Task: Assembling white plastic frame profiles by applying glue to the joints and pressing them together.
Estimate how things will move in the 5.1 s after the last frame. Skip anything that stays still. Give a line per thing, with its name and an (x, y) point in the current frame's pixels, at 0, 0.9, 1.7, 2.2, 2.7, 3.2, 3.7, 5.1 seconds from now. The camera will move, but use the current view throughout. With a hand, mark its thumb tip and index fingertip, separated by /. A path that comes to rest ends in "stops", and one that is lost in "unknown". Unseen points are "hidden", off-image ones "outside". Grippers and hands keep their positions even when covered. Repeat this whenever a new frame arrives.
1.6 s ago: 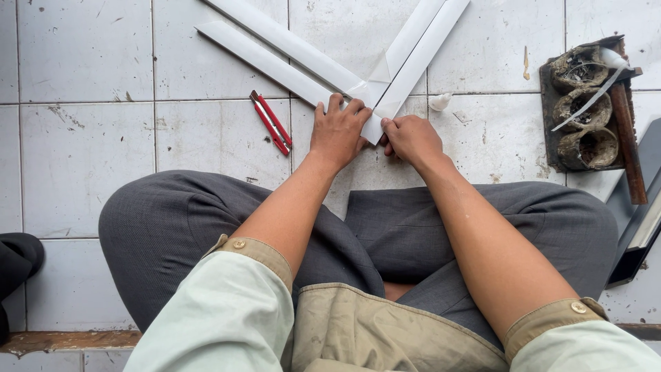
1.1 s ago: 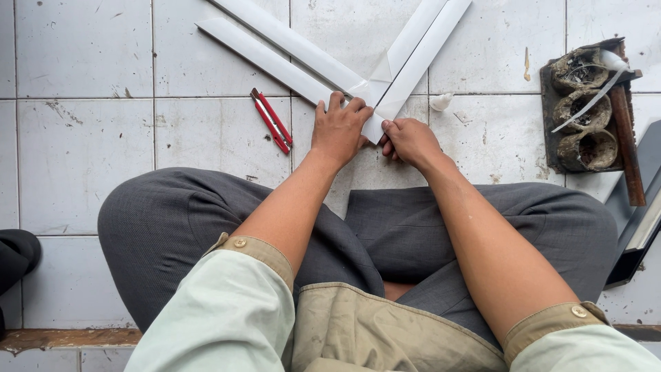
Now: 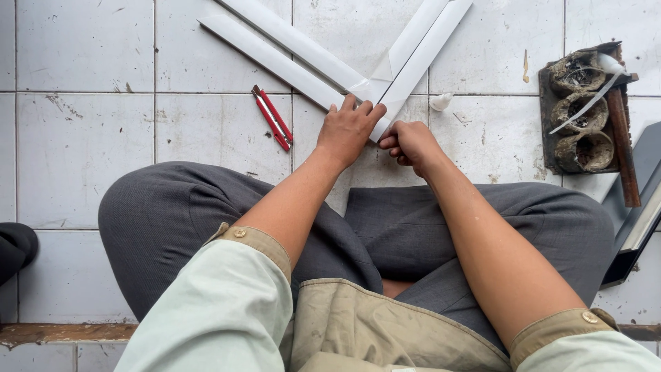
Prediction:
small white glue bottle: (440, 102) (440, 102) (440, 102) (444, 102) (397, 146) (386, 154) stops
left hand: (362, 133)/(376, 112) (376, 131)/(386, 132) (372, 129)/(386, 133) stops
right hand: (392, 132)/(382, 139) (383, 140)/(384, 151) (425, 138)/(426, 136) (438, 113)/(449, 94) (392, 163)/(401, 161) (374, 169)/(394, 171) (369, 166)/(390, 172) (375, 164)/(389, 169)

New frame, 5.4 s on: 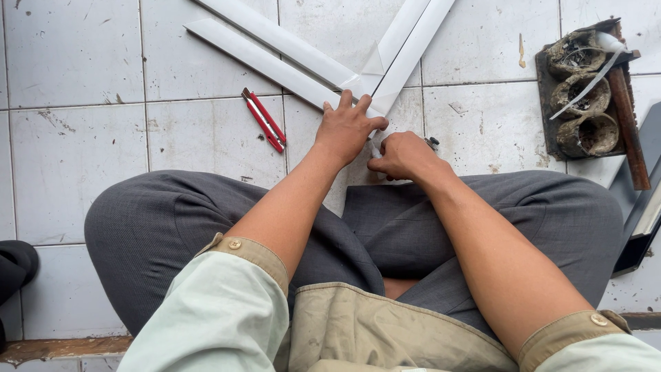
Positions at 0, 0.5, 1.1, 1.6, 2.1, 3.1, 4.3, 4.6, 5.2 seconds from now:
small white glue bottle: (376, 150) (376, 149) (376, 150) (377, 151) (434, 91) stops
left hand: (364, 127)/(377, 128) (364, 127)/(378, 129) (365, 127)/(378, 128) (364, 128)/(379, 128) (363, 128)/(378, 128) (364, 131)/(377, 130) (362, 129)/(377, 126) (361, 125)/(384, 116) (357, 129)/(357, 122)
right hand: (369, 162)/(384, 165) (367, 165)/(385, 167) (368, 164)/(385, 167) (368, 163)/(385, 165) (429, 101)/(442, 88) (371, 146)/(390, 141) (385, 151)/(394, 152) (388, 158)/(392, 160) (394, 137)/(397, 153)

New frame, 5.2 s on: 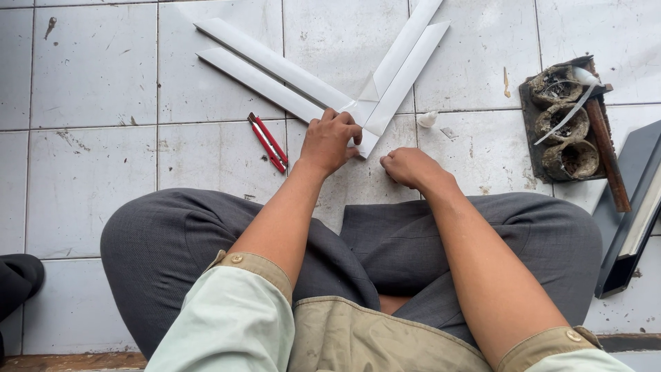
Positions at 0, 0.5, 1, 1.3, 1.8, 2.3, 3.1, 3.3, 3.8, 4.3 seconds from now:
white L-shaped plastic frame profile: (372, 133) (370, 135) (370, 137) (372, 136) (371, 136) (372, 143) (370, 125) (367, 128) (371, 114) (366, 114)
left hand: (354, 152)/(354, 145) (341, 132)/(345, 129) (366, 165)/(349, 139) (364, 147)/(350, 140) (358, 160)/(353, 123) (359, 165)/(355, 138) (379, 128)/(347, 142) (349, 117)/(323, 123) (356, 89)/(337, 75) (351, 88)/(333, 68)
right hand: (389, 159)/(392, 174) (386, 162)/(390, 173) (385, 164)/(390, 172) (385, 165)/(389, 173) (379, 168)/(387, 178) (394, 145)/(388, 159) (384, 110)/(380, 121) (380, 118)/(384, 123) (389, 105)/(388, 93) (389, 108)/(387, 88)

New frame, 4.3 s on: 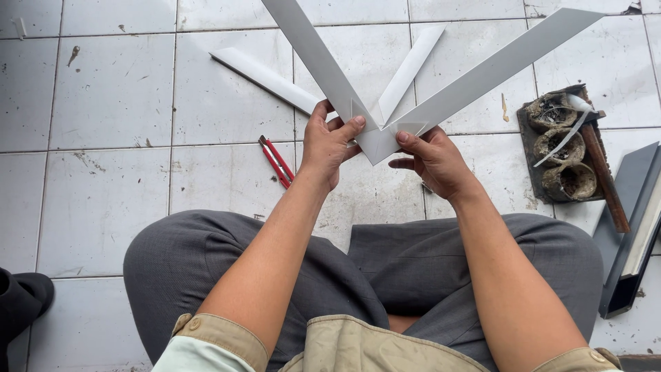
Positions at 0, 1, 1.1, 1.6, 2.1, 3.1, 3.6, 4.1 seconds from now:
white L-shaped plastic frame profile: (377, 142) (374, 136) (369, 139) (369, 149) (369, 156) (375, 163) stops
small white glue bottle: (432, 145) (432, 145) (432, 145) (432, 145) (432, 145) (411, 158) stops
left hand: (364, 118)/(346, 99) (374, 156)/(375, 90) (377, 153)/(372, 95) (369, 157)/(370, 126) (368, 166)/(377, 136) (372, 163)/(386, 137) stops
right hand: (399, 136)/(396, 117) (388, 146)/(403, 147) (380, 149)/(395, 150) (375, 190)/(371, 153) (441, 156)/(451, 132) (405, 170)/(400, 165) stops

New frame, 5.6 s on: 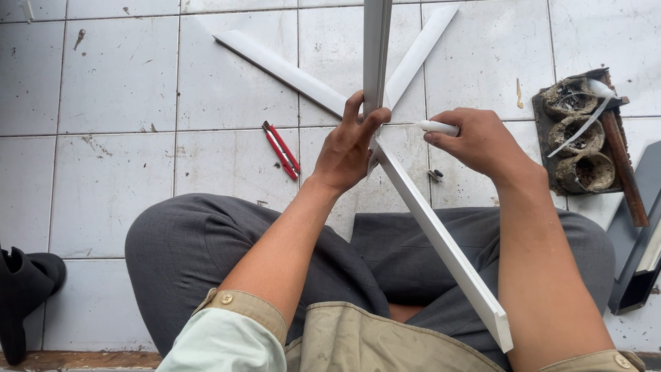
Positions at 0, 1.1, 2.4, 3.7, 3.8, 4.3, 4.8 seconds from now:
small white glue bottle: (439, 127) (445, 112) (442, 111) (414, 125) (401, 129) (415, 120) (453, 101)
left hand: (370, 147)/(387, 121) (369, 148)/(389, 119) (370, 150)/(393, 113) (370, 147)/(394, 112) (371, 147)/(394, 113) (371, 148)/(402, 117) (372, 148)/(392, 111)
right hand: (427, 139)/(428, 127) (433, 119)/(440, 111) (433, 120)/(438, 111) (398, 125)/(403, 118) (386, 133)/(391, 123) (397, 133)/(401, 120) (423, 111)/(441, 96)

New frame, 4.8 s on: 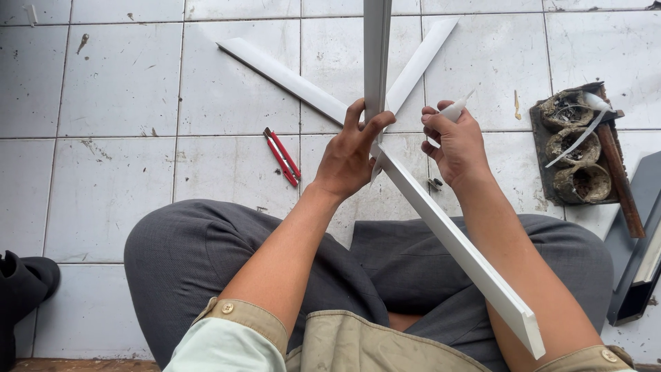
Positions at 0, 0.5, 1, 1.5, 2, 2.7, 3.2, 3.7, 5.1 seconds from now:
white L-shaped plastic frame profile: (377, 151) (377, 150) (377, 147) (374, 141) (382, 133) (396, 125) stops
small white glue bottle: (452, 112) (452, 111) (448, 112) (438, 114) (427, 117) (431, 133) (430, 134) (430, 132) (439, 127)
left hand: (372, 156)/(393, 120) (375, 158)/(395, 119) (383, 156)/(384, 111) (380, 156)/(367, 112) (372, 140)/(374, 111) (398, 151)/(386, 95) stops
right hand: (423, 120)/(440, 106) (426, 111)/(440, 106) (424, 110)/(435, 108) (425, 108)/(434, 107) (404, 123)/(406, 119) (413, 144)/(415, 140) (411, 144)/(417, 142) (412, 141)/(418, 141) (422, 133)/(429, 134)

